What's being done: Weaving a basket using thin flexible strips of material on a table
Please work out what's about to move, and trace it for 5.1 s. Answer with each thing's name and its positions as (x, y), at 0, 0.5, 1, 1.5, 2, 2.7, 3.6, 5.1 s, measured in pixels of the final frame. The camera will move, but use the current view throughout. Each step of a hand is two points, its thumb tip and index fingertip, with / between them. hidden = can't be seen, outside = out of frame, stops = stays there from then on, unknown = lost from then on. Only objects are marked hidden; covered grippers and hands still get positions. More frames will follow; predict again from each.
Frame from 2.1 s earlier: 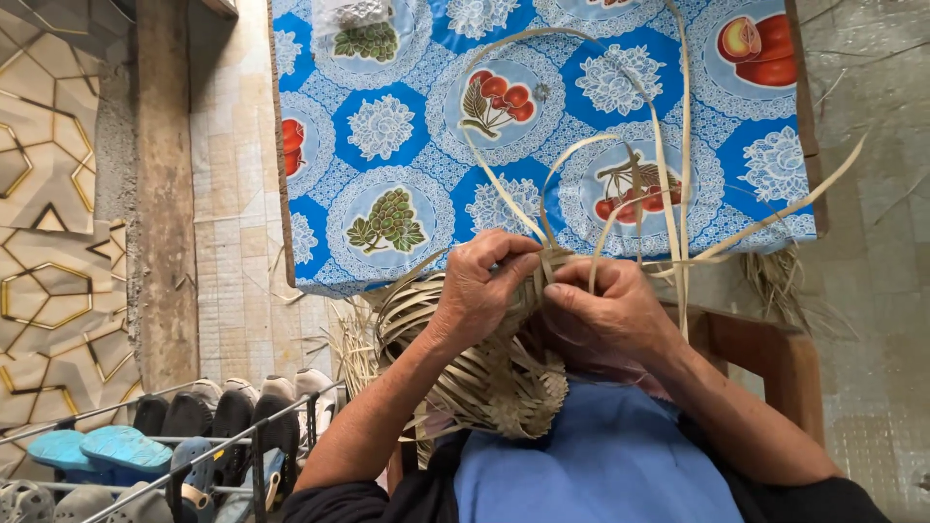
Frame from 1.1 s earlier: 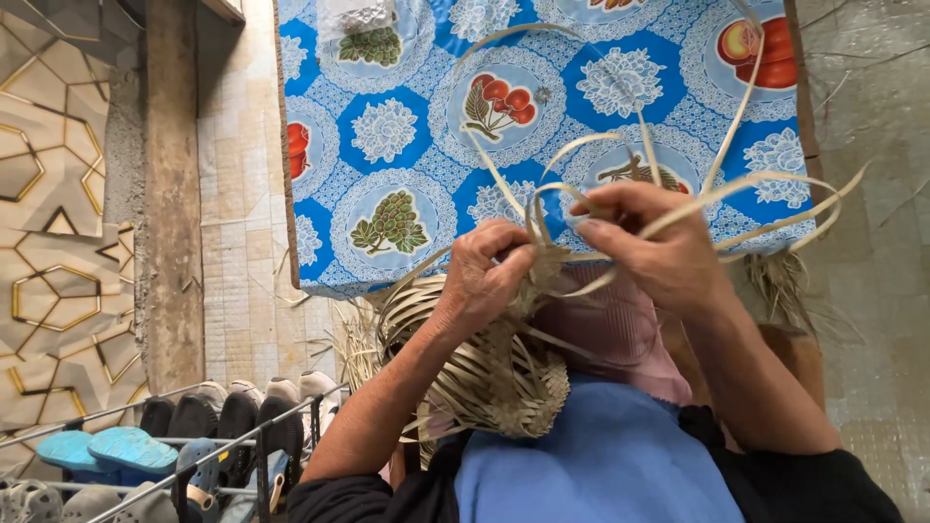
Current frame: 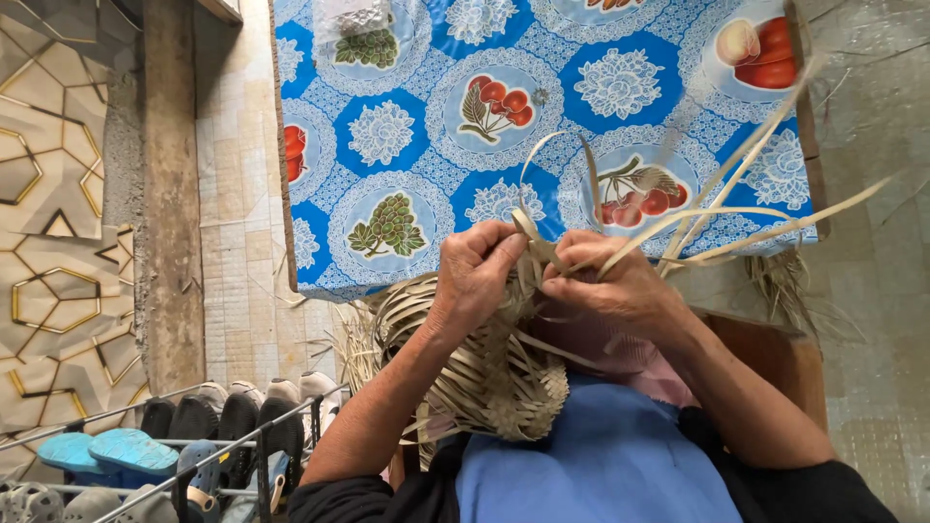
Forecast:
partly woven palm-strip basket: (491, 360) (495, 364) (487, 342) (504, 325) (532, 383) (538, 365) (527, 356) (522, 360)
left hand: (522, 237)/(527, 247) (532, 241)/(523, 255) (493, 193)/(494, 205) (448, 150)/(450, 158) (563, 246)/(558, 250) (582, 250)/(573, 256) (519, 166)/(530, 172) (553, 220)/(549, 239)
right hand: (541, 291)/(549, 289) (624, 477)/(636, 425) (647, 329)/(623, 297) (580, 375)/(580, 377) (612, 429)/(575, 390) (626, 268)/(647, 240) (560, 274)/(564, 247) (554, 260)/(560, 240)

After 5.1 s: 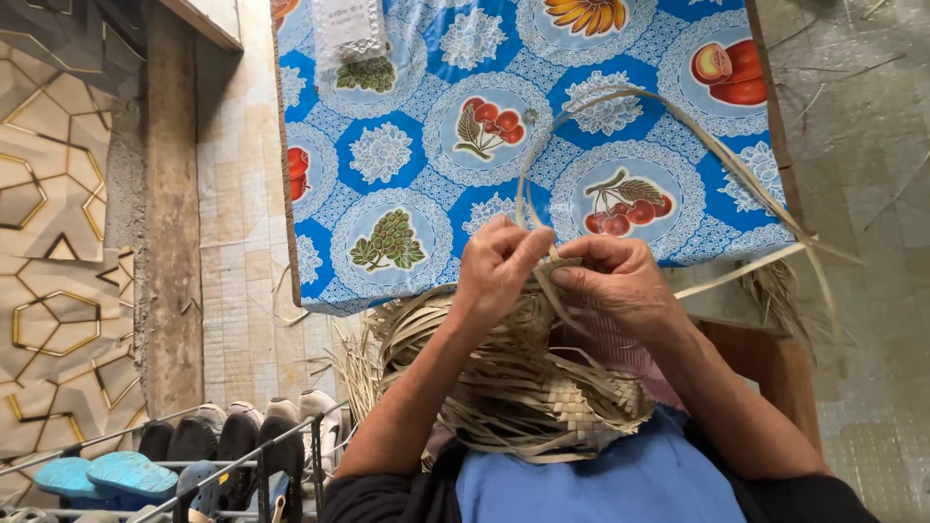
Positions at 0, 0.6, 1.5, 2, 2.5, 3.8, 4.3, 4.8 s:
left hand: (544, 236)/(542, 254) (542, 216)/(538, 216) (579, 266)/(586, 259) (557, 258)/(554, 253) (558, 252)/(550, 253) (551, 258)/(555, 253) (567, 258)/(557, 264) (565, 260)/(558, 268)
right hand: (548, 274)/(552, 255) (551, 275)/(553, 259) (554, 261)/(553, 254) (553, 270)/(557, 258) (560, 273)/(562, 257) (565, 255)/(568, 248) (576, 257)/(574, 253) (578, 252)/(572, 257)

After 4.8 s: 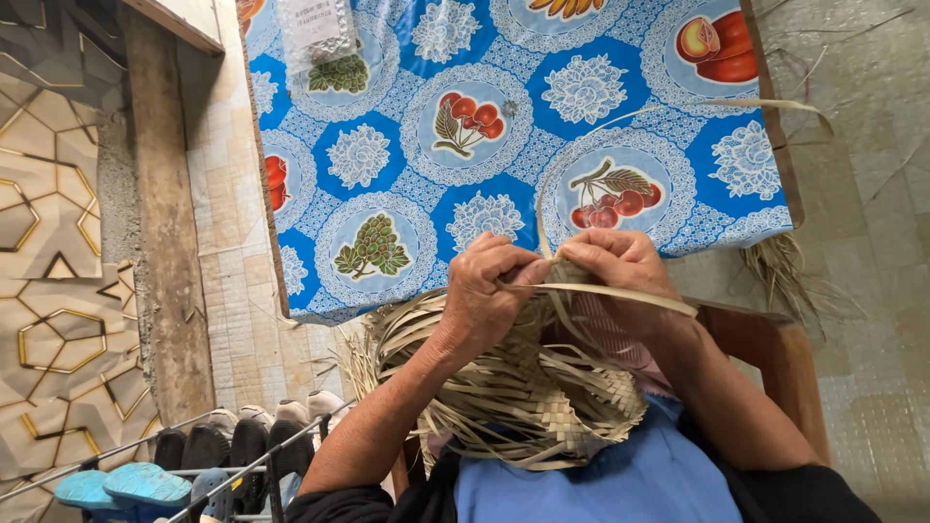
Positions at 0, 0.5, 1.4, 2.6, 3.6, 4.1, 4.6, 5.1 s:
partly woven palm-strip basket: (520, 378) (526, 378) (503, 365) (515, 382) (510, 378) stops
left hand: (549, 261)/(542, 269) (546, 264)/(538, 262) (345, 211)/(275, 232) (534, 253)/(527, 260) (533, 259)/(517, 268) (525, 260)/(528, 253) (527, 260)/(531, 257) (530, 267)/(535, 259)
right hand: (564, 251)/(558, 256) (556, 270)/(559, 254) (556, 252)/(556, 252) (545, 303)/(535, 298) (550, 262)/(538, 233) (543, 261)/(538, 245) (546, 264)/(540, 250) (547, 260)/(543, 255)

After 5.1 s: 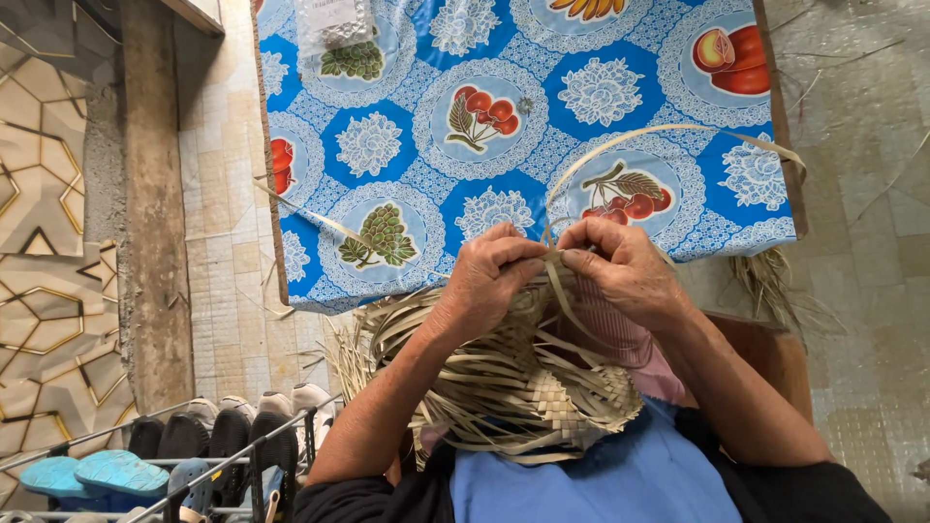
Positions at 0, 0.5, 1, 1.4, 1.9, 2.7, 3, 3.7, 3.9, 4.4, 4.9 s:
left hand: (542, 263)/(548, 256) (543, 260)/(548, 251) (545, 254)/(546, 255) (543, 254)/(547, 257) (544, 251)/(539, 258) (547, 252)/(541, 258) (538, 236)/(534, 244) (535, 252)/(533, 253) (529, 252)/(531, 246) (526, 247)/(531, 249) (534, 245)/(536, 251)
right hand: (559, 257)/(555, 253) (561, 294)/(555, 290) (592, 253)/(570, 223) (545, 245)/(547, 231) (555, 290)/(566, 264) (554, 262)/(556, 232) (538, 264)/(545, 255) (541, 262)/(548, 247) (578, 250)/(572, 245) (532, 303)/(514, 286) (547, 292)/(547, 288)

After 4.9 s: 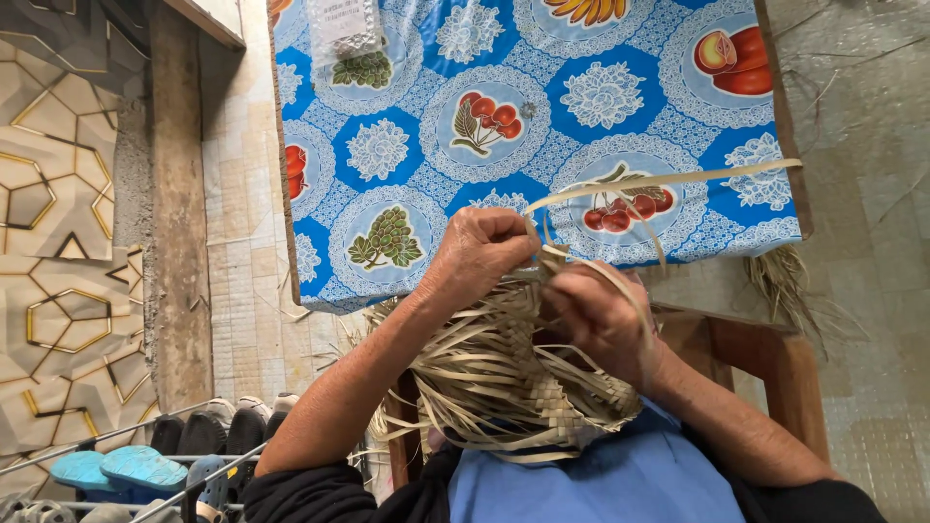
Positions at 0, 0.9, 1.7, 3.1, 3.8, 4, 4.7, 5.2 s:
left hand: (534, 245)/(536, 250) (541, 251)/(546, 244) (542, 250)/(540, 253) (518, 238)/(513, 242) (544, 212)/(533, 221) (546, 194)/(536, 199) (526, 253)/(528, 248) (542, 254)/(532, 252)
right hand: (546, 291)/(546, 286) (640, 240)/(638, 239) (828, 267)/(838, 290) (526, 275)/(542, 257) (534, 268)/(542, 255) (534, 271)/(544, 255) (538, 268)/(544, 254) (542, 263)/(546, 253)

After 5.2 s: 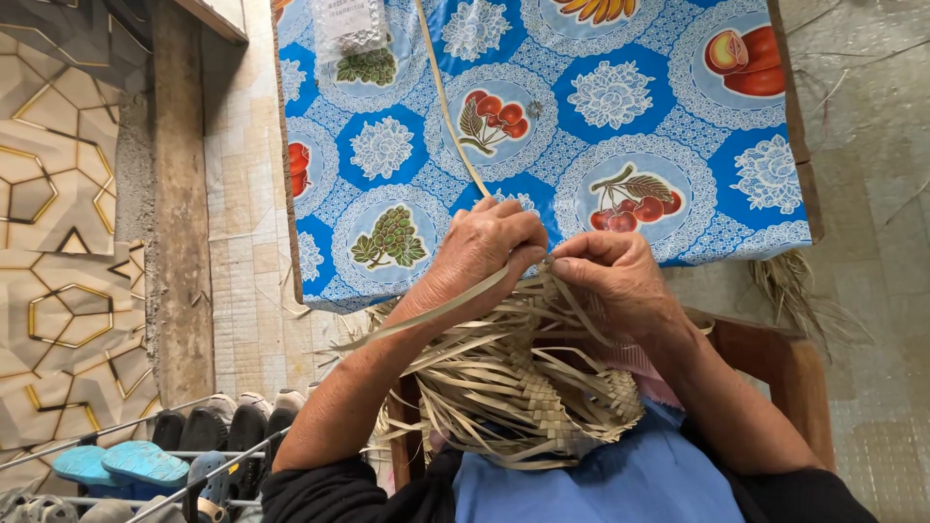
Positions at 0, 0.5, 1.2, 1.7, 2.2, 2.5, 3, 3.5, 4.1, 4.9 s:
partly woven palm-strip basket: (516, 370) (516, 372) (518, 372) (519, 370) (516, 367) (523, 392) (518, 376) (518, 375) (518, 374) (510, 369)
left hand: (549, 256)/(539, 254) (576, 264)/(561, 261) (545, 258)/(540, 259) (547, 264)/(542, 265) (496, 231)/(498, 242) (539, 384)/(534, 380) (551, 265)/(546, 261) (538, 251)/(534, 257) (542, 256)/(536, 266) (529, 253)/(515, 261)
right hand: (548, 265)/(552, 254) (547, 257)/(552, 249) (550, 265)/(554, 254) (561, 261)/(558, 253) (564, 251)/(563, 251) (561, 244)/(561, 247) (554, 250)/(555, 255) (570, 261)/(579, 265) (575, 252)/(553, 239) (549, 271)/(540, 248)

